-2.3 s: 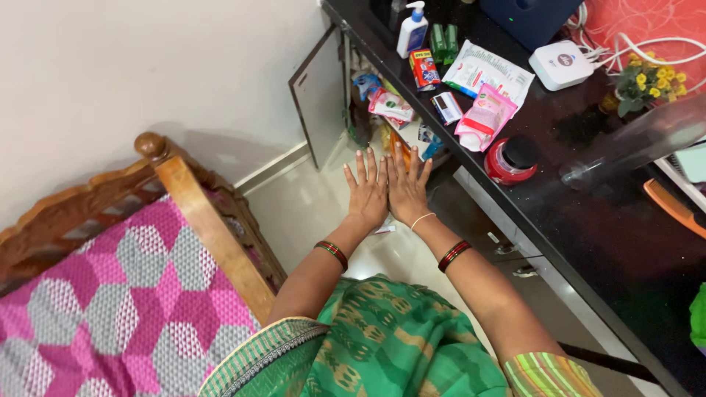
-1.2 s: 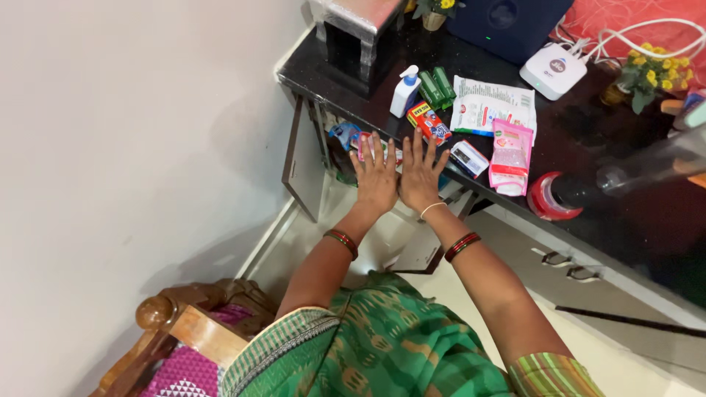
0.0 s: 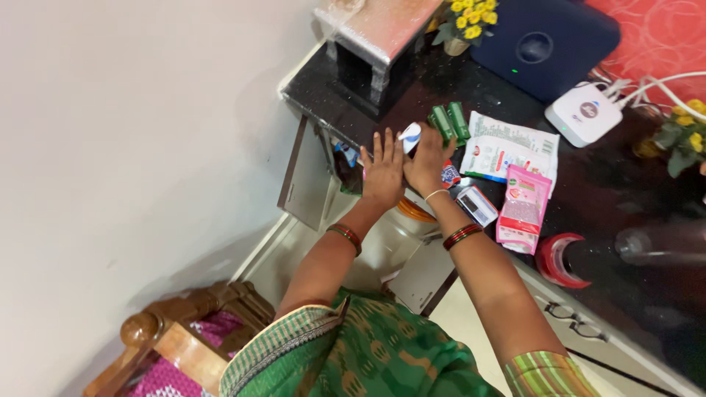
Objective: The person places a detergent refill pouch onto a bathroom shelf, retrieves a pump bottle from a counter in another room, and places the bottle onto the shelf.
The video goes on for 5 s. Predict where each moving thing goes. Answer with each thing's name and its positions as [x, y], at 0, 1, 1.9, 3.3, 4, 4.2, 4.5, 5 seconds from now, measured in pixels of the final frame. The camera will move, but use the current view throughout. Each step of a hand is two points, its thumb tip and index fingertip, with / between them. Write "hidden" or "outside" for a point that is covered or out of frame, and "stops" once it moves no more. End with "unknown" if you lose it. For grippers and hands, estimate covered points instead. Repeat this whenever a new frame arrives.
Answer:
white and blue pump bottle: [409, 140] [418, 189] [587, 396] outside outside outside outside outside
left hand: [398, 178]/[397, 136] [401, 201]/[418, 164] [543, 376]/[608, 371] outside outside outside outside outside
right hand: [403, 150]/[420, 123] [402, 193]/[448, 174] [552, 368]/[595, 378] outside outside outside outside outside

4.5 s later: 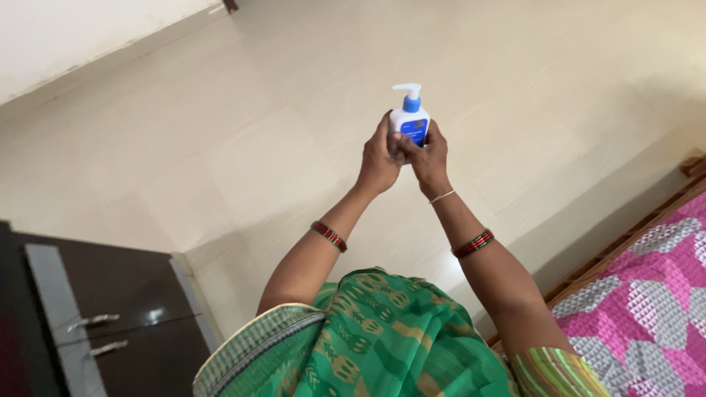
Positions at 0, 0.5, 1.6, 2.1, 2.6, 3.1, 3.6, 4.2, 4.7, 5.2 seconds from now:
white and blue pump bottle: [409, 127] [417, 70] outside outside outside outside outside outside outside outside
left hand: [403, 143]/[393, 114] [411, 86]/[407, 53] outside outside outside outside outside outside outside outside
right hand: [395, 137]/[406, 128] [414, 70]/[417, 63] outside outside outside outside outside outside outside outside

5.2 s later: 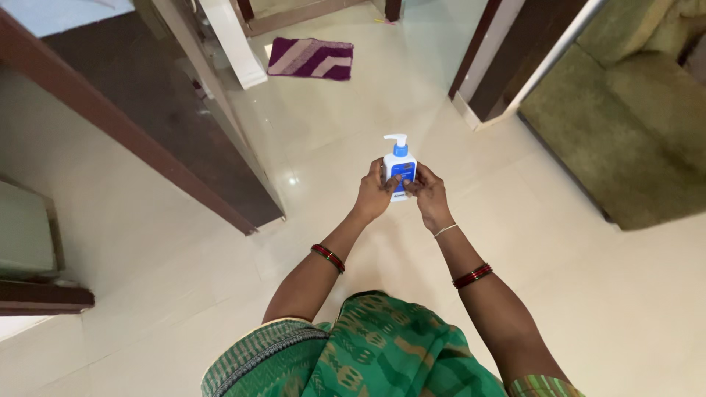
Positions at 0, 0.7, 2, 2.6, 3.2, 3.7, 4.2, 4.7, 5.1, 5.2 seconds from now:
white and blue pump bottle: [400, 173] [382, 79] outside outside outside outside outside outside outside outside
left hand: [397, 176]/[387, 161] [380, 79]/[374, 70] outside outside outside outside outside outside outside outside
right hand: [406, 183]/[405, 164] [387, 83]/[388, 70] outside outside outside outside outside outside outside outside

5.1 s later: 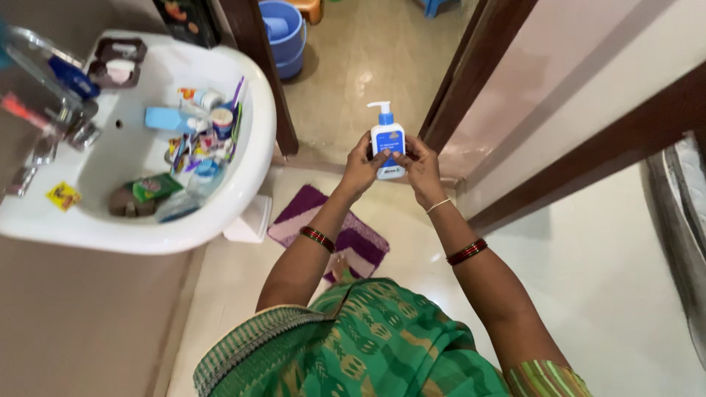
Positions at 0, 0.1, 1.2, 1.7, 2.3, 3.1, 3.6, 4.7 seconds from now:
white and blue pump bottle: [388, 146] [383, 125] outside outside outside outside outside outside
left hand: [388, 151]/[381, 132] [383, 129]/[378, 110] outside outside outside outside outside outside
right hand: [393, 154]/[397, 136] [390, 132]/[393, 116] outside outside outside outside outside outside

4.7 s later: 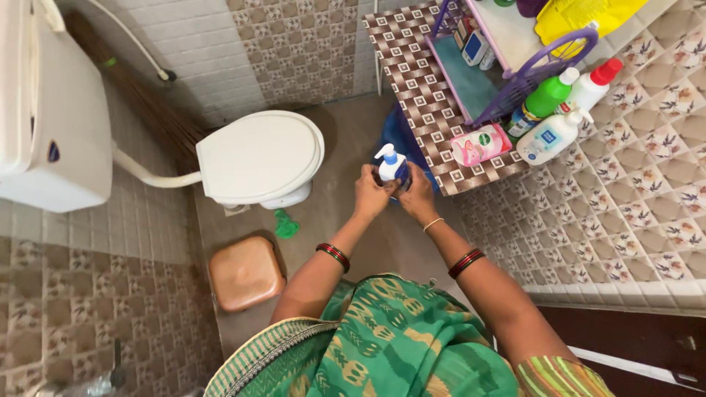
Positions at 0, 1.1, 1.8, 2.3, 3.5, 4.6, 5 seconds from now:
white and blue pump bottle: [393, 170] [428, 72] [450, 40] [452, 53] [453, 47] [447, 28] [447, 28]
left hand: [398, 179]/[379, 173] [423, 81]/[422, 63] [435, 56]/[445, 37] [444, 58]/[453, 50] [437, 59]/[448, 50] [436, 116]/[460, 103] [458, 171]/[491, 163]
right hand: [390, 186]/[405, 161] [428, 93]/[445, 61] [444, 55]/[466, 34] [448, 69]/[462, 63] [446, 64]/[455, 61] [445, 114]/[470, 96] [467, 176]/[497, 164]

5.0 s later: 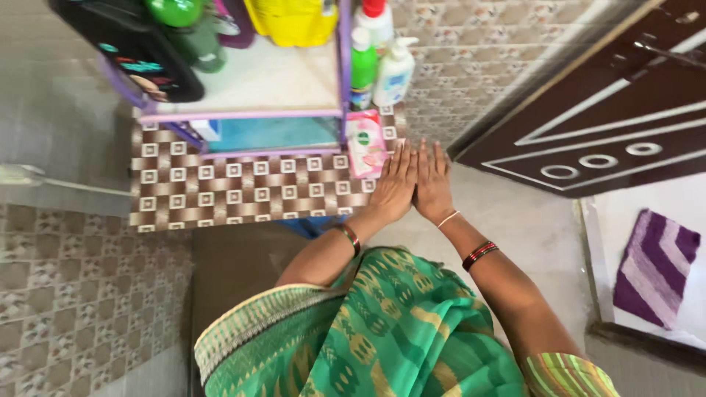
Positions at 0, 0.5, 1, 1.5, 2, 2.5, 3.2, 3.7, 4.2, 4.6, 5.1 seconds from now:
left hand: [404, 186]/[411, 152] [487, 186]/[505, 156] [548, 167]/[576, 143] [575, 150]/[608, 128] [610, 188]/[655, 177] outside outside outside outside outside outside
right hand: [415, 180]/[419, 148] [498, 181]/[517, 155] [555, 167]/[585, 147] [584, 148]/[620, 130] [629, 193]/[663, 183] outside outside outside outside outside outside

